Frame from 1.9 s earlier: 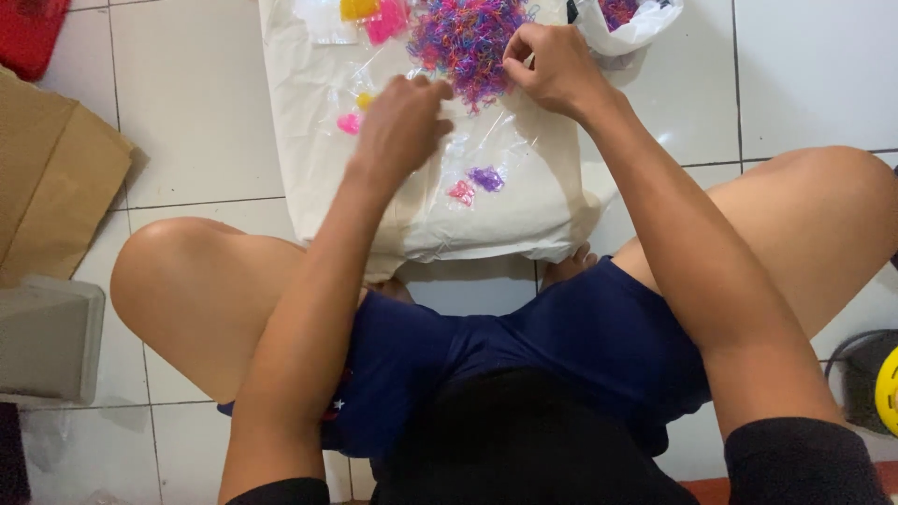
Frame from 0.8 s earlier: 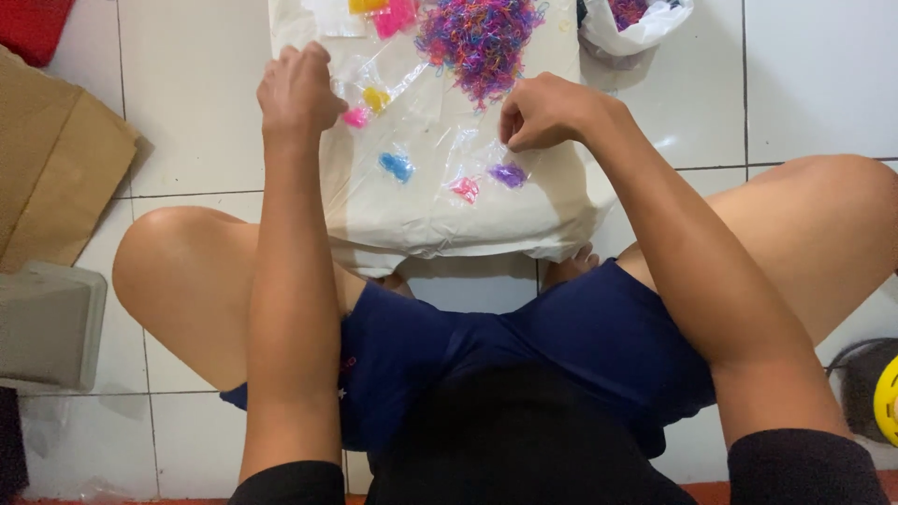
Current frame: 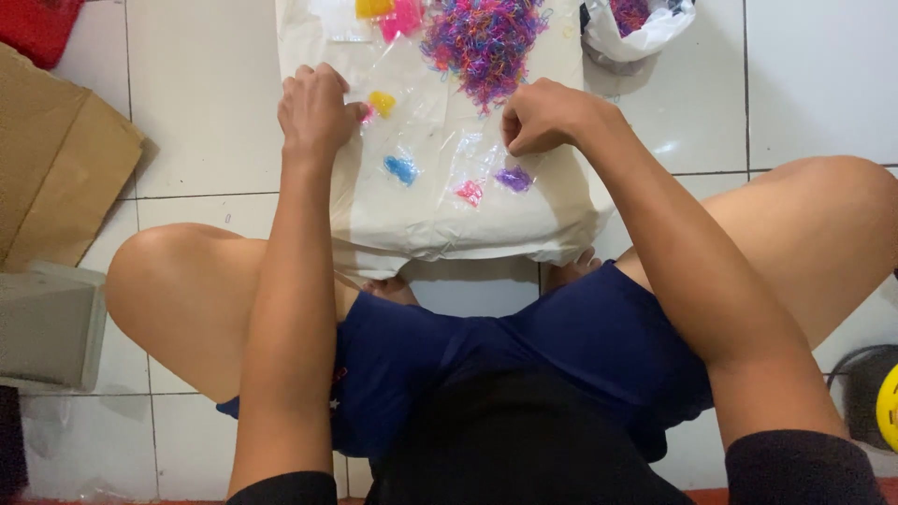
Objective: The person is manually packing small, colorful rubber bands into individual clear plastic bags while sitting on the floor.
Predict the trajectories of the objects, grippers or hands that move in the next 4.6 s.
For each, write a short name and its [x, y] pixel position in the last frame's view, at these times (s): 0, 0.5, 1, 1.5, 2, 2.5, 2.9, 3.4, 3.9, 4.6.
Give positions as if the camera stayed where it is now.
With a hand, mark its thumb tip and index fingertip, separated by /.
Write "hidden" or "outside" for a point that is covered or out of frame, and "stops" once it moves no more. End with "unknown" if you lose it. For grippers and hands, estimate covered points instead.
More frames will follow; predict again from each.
clear bag of hot pink rubber bands: [365, 111] [296, 84] [445, 87] [474, 115] [474, 118] [433, 66] [430, 69] [431, 77] [433, 84] [385, 125]
left hand: [361, 110]/[340, 96] [279, 76]/[274, 90] [431, 88]/[432, 82] [461, 118]/[459, 111] [473, 141]/[474, 103] [441, 89]/[426, 67] [437, 88]/[426, 56] [437, 97]/[428, 62] [439, 103]/[432, 65] [378, 136]/[365, 111]
right hand: [527, 148]/[518, 150] [527, 146]/[518, 145] [507, 28]/[505, 30] [501, 72]/[501, 55] [484, 73]/[486, 75] [497, 104]/[498, 98] [498, 102]/[493, 102] [496, 90]/[497, 87] [499, 94]/[500, 88] [499, 79]/[494, 72]

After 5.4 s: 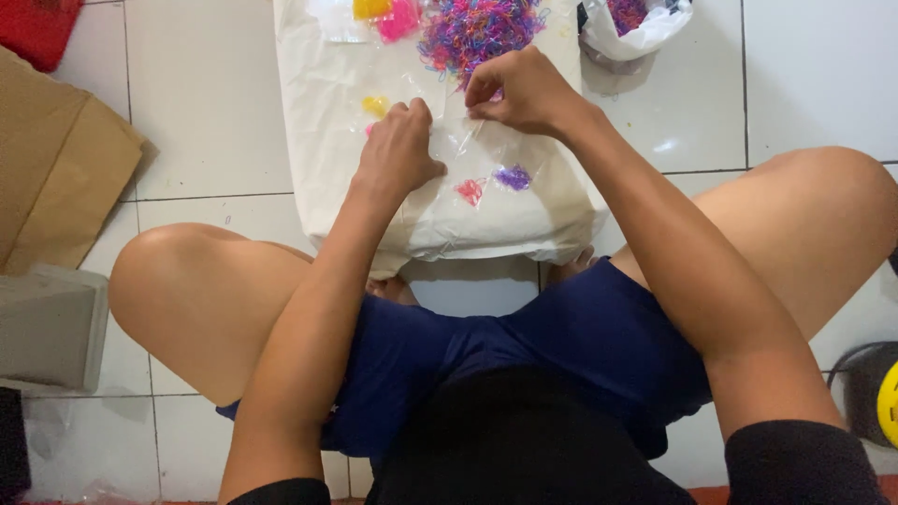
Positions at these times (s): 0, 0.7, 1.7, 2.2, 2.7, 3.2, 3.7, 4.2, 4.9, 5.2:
clear bag of blue rubber bands: [417, 157] [428, 144] [427, 131] [464, 117] [438, 121] [432, 154] [433, 159] stops
left hand: [437, 172]/[421, 129] [424, 139]/[421, 121] [432, 104]/[423, 85] [463, 119]/[459, 86] [434, 118]/[434, 81] [430, 152]/[430, 120] [428, 154]/[431, 122] [426, 154]/[428, 115] [424, 148]/[428, 117] [425, 143]/[427, 123]
right hand: [476, 116]/[470, 104] [456, 122]/[452, 116] [459, 96]/[456, 90] [488, 52]/[479, 48] [535, 97]/[544, 76] [533, 84]/[527, 79] [530, 76]/[530, 66] [551, 77]/[547, 72] [507, 73]/[508, 61] [498, 60]/[493, 53]

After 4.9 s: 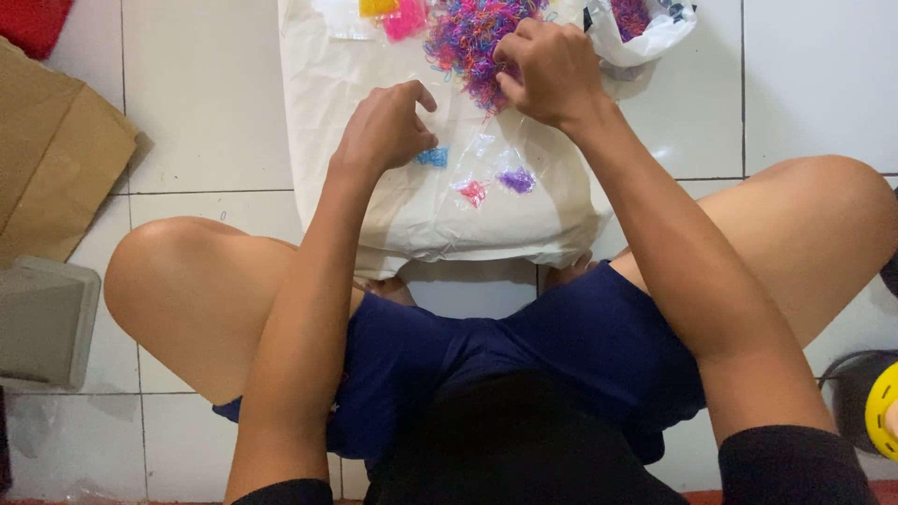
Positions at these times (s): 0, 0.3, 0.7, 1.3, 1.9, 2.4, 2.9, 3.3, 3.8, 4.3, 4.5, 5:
right hand: [508, 70]/[509, 58] [500, 57]/[495, 50] [500, 54]/[500, 53] [501, 48]/[501, 47] [510, 34]/[514, 36] [520, 23]/[520, 25] [568, 68]/[557, 61] [553, 76]/[545, 72] [535, 59]/[530, 49] [522, 37]/[516, 27] [517, 42]/[513, 31] [527, 20]/[531, 23]

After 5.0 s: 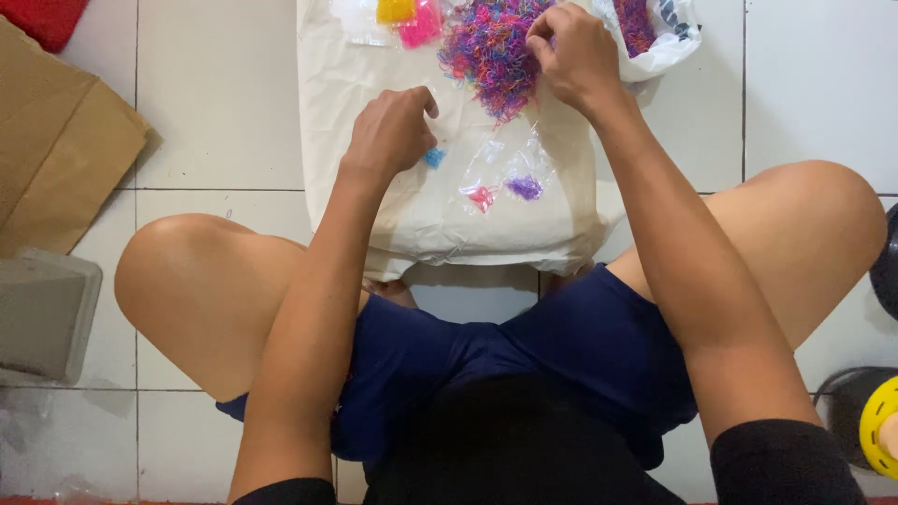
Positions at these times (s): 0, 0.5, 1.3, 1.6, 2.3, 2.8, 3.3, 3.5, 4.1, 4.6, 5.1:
clear bag of blue rubber bands: [435, 154] [437, 146] [443, 134] [447, 138] [433, 132] stops
clear bag of purple rubber bands: [525, 184] [525, 184] [525, 184] [525, 184] [525, 184] [538, 167] [522, 172] stops
left hand: [421, 139]/[428, 120] [421, 127]/[432, 114] [427, 119]/[431, 101] [425, 113]/[427, 60] [532, 158]/[529, 148] [535, 143]/[528, 106] [533, 94]/[527, 93] [531, 91]/[524, 89] [505, 77]/[501, 77] [500, 77]/[496, 77] [508, 79]/[499, 84]
right hand: [533, 39]/[537, 42] [518, 39]/[516, 40] [518, 60]/[516, 56] [541, 96]/[533, 85] [564, 114]/[557, 101] [569, 64]/[565, 49] [541, 88]/[537, 71] [538, 89]/[534, 78] [544, 76]/[539, 66] [517, 49]/[516, 46] [506, 81]/[511, 75]

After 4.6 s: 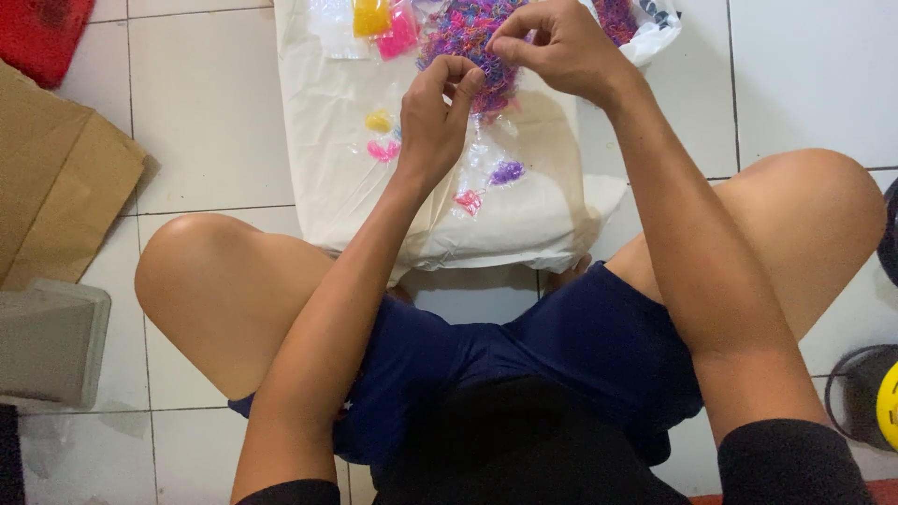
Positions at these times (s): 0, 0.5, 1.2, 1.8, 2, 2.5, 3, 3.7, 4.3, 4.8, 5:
clear bag of purple rubber bands: [508, 170] [508, 170] [508, 170] [508, 170] [508, 170] [508, 170] [508, 170] [513, 143] [500, 119] [496, 131] [495, 131]
left hand: [478, 77]/[475, 78] [486, 78]/[478, 84] [481, 78]/[479, 81] [481, 88]/[478, 82] [488, 143]/[473, 113] [489, 150]/[477, 118] [492, 151]/[481, 114] [501, 110]/[494, 101] [500, 110]/[485, 84] stops
right hand: [494, 49]/[494, 45] [485, 81]/[490, 74] [494, 73]/[494, 61] [494, 71]/[492, 65] [522, 102]/[521, 94] [510, 106]/[510, 100] [511, 116]/[505, 112] [531, 101]/[529, 96] [523, 79]/[525, 68] [523, 103]/[524, 90] [522, 104]/[525, 91]

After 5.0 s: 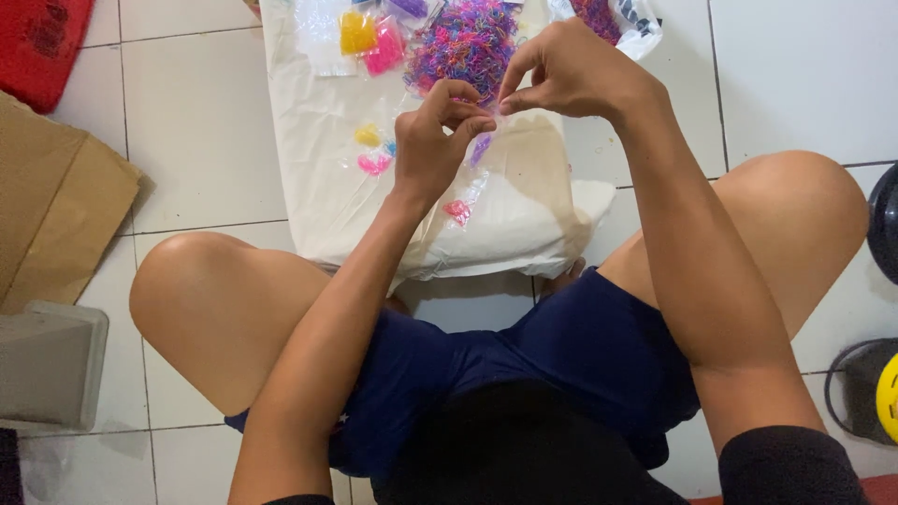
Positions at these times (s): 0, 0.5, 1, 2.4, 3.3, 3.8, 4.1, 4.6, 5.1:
clear bag of purple rubber bands: [483, 139] [482, 143] [478, 145] [518, 180] stops
clear bag of coral red rubber bands: [457, 208] [457, 208] [457, 208] [459, 207] [465, 182] stops
left hand: [490, 121]/[474, 97] [488, 119]/[477, 98] [484, 103]/[467, 73] [467, 173]/[465, 156] [443, 150]/[445, 142] [438, 135]/[439, 134] [359, 83]/[358, 64] [366, 138]/[353, 96] [345, 131]/[342, 121]
right hand: [509, 111]/[512, 98] [506, 113]/[510, 99] [507, 102]/[510, 93] [532, 116]/[523, 112] [523, 105]/[522, 99] [513, 99]/[513, 89] [513, 112]/[516, 106] [512, 118]/[517, 111] [512, 120]/[516, 115]

